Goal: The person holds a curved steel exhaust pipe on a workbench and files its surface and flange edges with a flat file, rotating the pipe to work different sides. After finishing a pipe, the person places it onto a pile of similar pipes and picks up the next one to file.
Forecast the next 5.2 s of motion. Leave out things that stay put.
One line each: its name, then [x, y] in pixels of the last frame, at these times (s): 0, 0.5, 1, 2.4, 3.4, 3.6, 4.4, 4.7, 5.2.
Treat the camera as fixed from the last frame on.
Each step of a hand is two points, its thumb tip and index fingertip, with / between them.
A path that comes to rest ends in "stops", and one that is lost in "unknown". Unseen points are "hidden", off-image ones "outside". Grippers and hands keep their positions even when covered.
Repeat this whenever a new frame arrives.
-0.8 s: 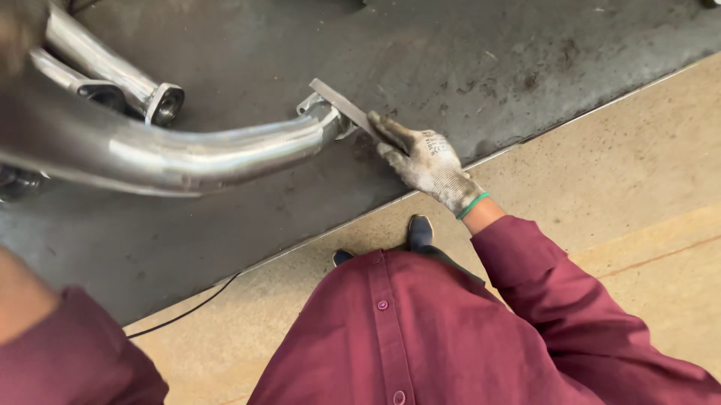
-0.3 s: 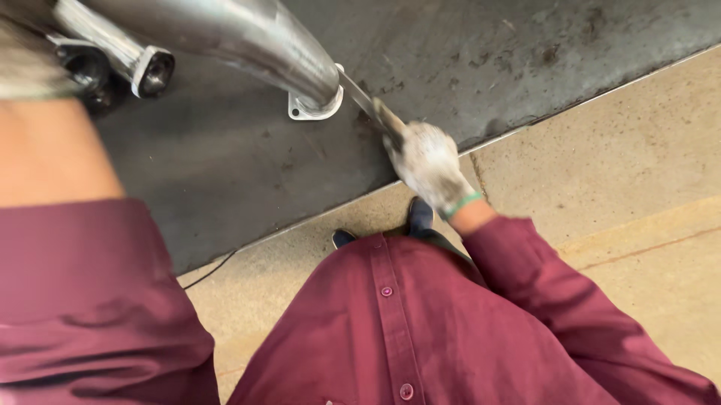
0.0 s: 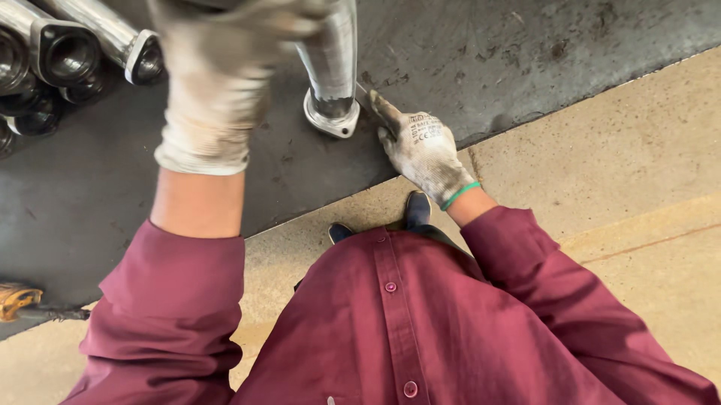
curved steel exhaust pipe: [327, 45] [315, 24] outside outside outside outside outside outside outside
flat metal file: [367, 93] [456, 153] [467, 180] [321, 94] [340, 132] [351, 149] [487, 41] [475, 21] outside
left hand: [293, 54]/[276, 27] outside [314, 6]/[343, 25] [309, 39]/[330, 48] [298, 54]/[353, 80] [297, 58]/[355, 90] [442, 64]/[437, 75] [354, 59]/[350, 61] outside
right hand: [382, 132]/[374, 90] [464, 213]/[478, 169] [475, 228]/[491, 186] [401, 181]/[367, 144] [393, 177]/[377, 132] [392, 187]/[373, 146] [487, 96]/[497, 53] [492, 80]/[492, 34] [463, 39]/outside

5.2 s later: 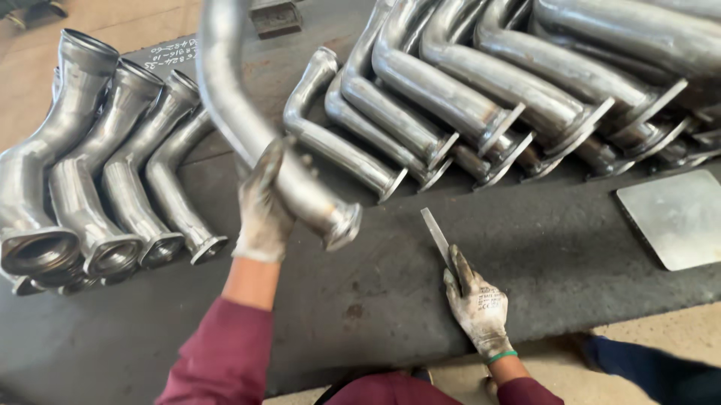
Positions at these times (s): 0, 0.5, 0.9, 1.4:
curved steel exhaust pipe: [237, 110] [318, 104] [318, 111] [318, 111]
left hand: [275, 151]/[280, 135] [347, 88]/[310, 104] [370, 247]/[360, 224] [211, 320]/[182, 312]

